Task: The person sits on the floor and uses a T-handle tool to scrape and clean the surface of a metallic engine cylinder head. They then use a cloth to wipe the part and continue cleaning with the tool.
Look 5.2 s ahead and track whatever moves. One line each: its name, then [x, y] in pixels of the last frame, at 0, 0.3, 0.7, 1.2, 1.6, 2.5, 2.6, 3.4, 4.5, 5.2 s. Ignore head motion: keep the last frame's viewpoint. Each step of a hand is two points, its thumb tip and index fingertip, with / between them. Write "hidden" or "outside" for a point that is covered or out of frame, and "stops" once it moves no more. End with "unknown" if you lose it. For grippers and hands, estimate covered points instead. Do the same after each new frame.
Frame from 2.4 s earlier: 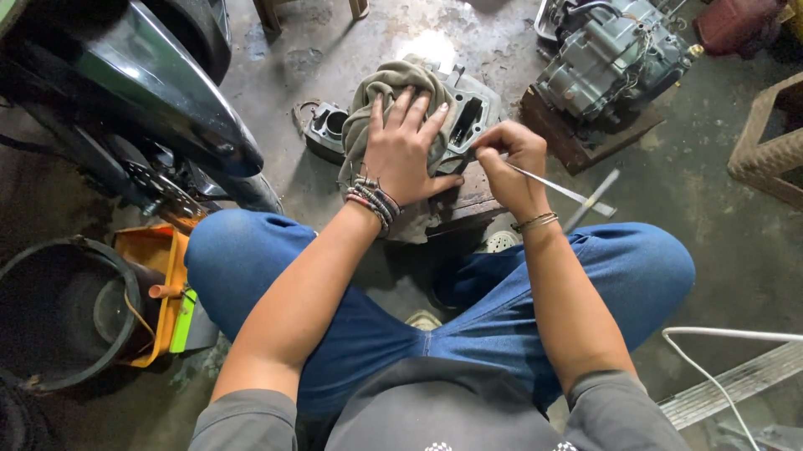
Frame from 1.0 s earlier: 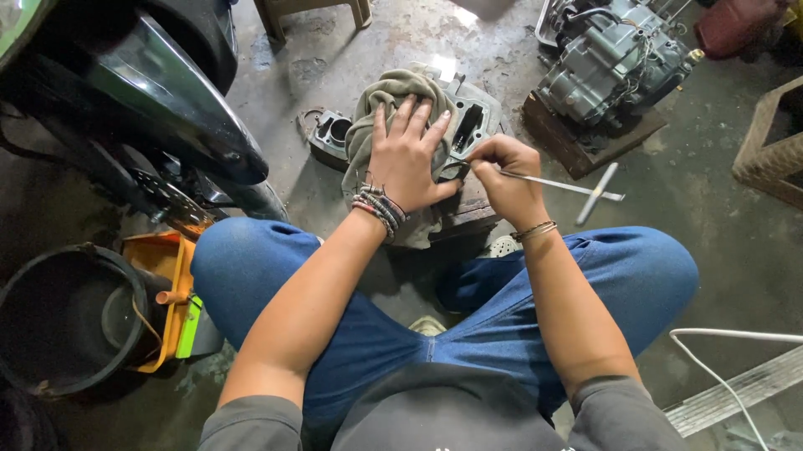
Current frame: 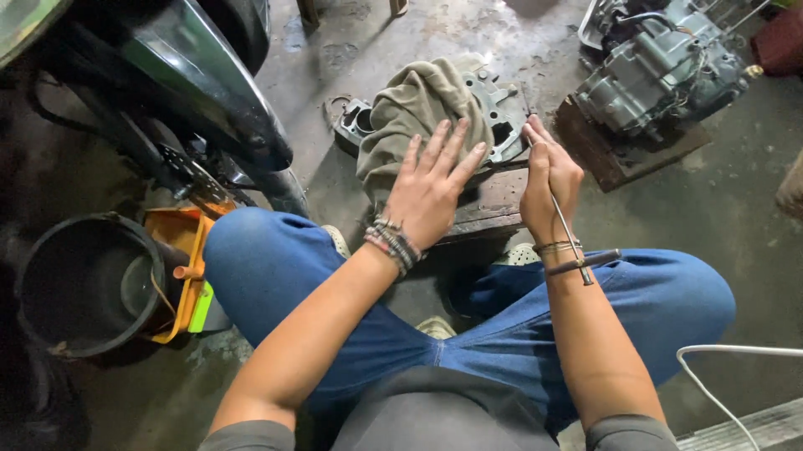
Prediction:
metal T-handle scraper: [553, 197] [548, 196] [547, 198] [539, 193] [540, 199] [549, 196] [548, 192] [541, 195] [551, 217] [551, 214]
left hand: [453, 184]/[484, 142] [453, 186]/[489, 147] [446, 193]/[479, 152] [467, 184]/[503, 142] [422, 192]/[459, 151] [470, 193]/[504, 131] [507, 191]/[519, 118] [427, 213]/[446, 148] [466, 187]/[464, 124] [459, 171]/[474, 133]
right hand: [539, 145]/[522, 124] [533, 145]/[523, 122] [531, 147]/[523, 121] [525, 149]/[520, 126] [524, 148]/[518, 125] [532, 150]/[518, 128] [533, 149]/[525, 126] [529, 156]/[521, 131] [506, 170]/[509, 172] [516, 161]/[518, 163]

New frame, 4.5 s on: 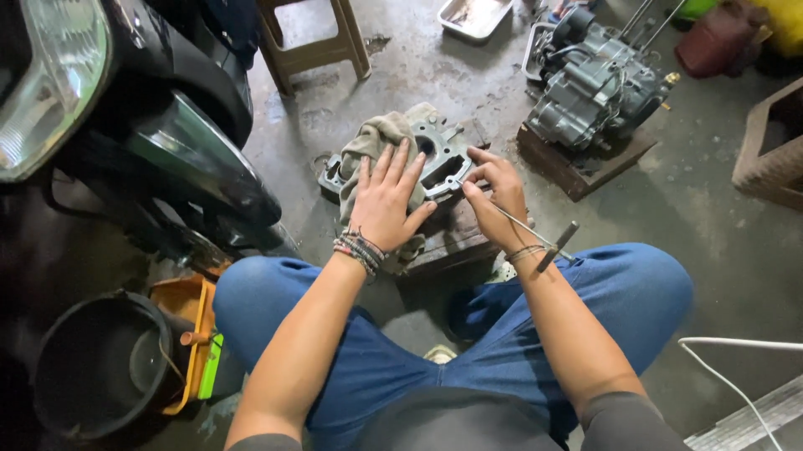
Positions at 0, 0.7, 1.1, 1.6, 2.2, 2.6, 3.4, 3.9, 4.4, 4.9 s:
metal T-handle scraper: [512, 219] [510, 217] [555, 209] [503, 197] [477, 198] [467, 200] [455, 191] [488, 184] [468, 192] [481, 192]
grey-green cloth rag: [376, 163] [378, 163] [383, 181] [386, 180] [387, 201] [389, 200] [385, 196] [366, 179] [369, 197] [384, 192]
left hand: [435, 205]/[423, 153] [426, 192]/[434, 159] [369, 168]/[386, 122] [436, 189]/[453, 168] [401, 158]/[421, 137] [374, 137]/[381, 114] [370, 134]/[382, 113] [318, 130]/[326, 110] [385, 144]/[401, 127] [359, 144]/[358, 118]
right hand: [466, 186]/[469, 187] [471, 176]/[474, 178] [507, 168]/[488, 147] [485, 185]/[451, 166] [449, 193]/[413, 182] [442, 196]/[393, 172] [433, 189]/[384, 172] [466, 173]/[402, 149] [448, 188]/[403, 184] [436, 200]/[386, 169]

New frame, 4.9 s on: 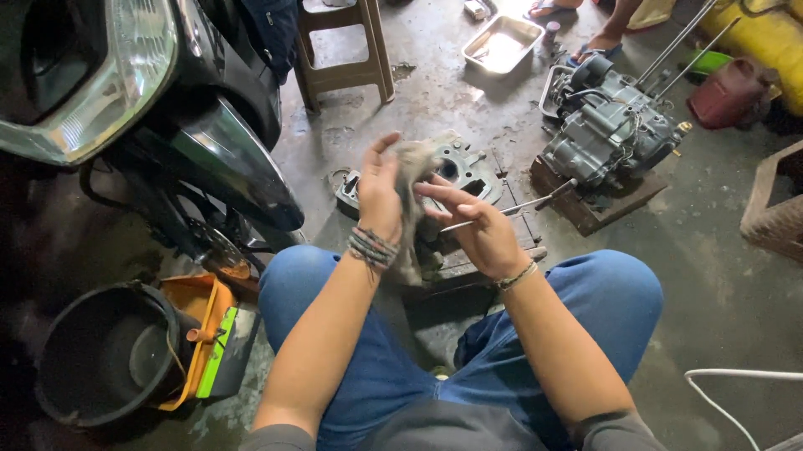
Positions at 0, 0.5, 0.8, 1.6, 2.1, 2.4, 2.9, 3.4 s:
metal T-handle scraper: [506, 213] [564, 207] [621, 207] [548, 193] [537, 222] [482, 166] [535, 138] [521, 180]
grey-green cloth rag: [409, 207] [430, 216] [475, 240] [497, 212] [499, 211] [488, 195] [490, 208] [490, 224]
silver engine cylinder head: [452, 174] [452, 174] [452, 174] [447, 178] [436, 181] stops
left hand: [390, 160]/[392, 135] [410, 186]/[401, 136] [389, 209]/[401, 202] [458, 198]/[402, 149] [415, 175]/[397, 146] [413, 171]/[392, 142] [417, 174]/[388, 145] [420, 175]/[394, 146]
right hand: [463, 216]/[416, 184] [523, 208]/[461, 173] [603, 203]/[546, 174] [496, 185]/[475, 154] [471, 212]/[452, 176] [428, 175]/[412, 165] [478, 159]/[465, 150] [468, 186]/[437, 186]

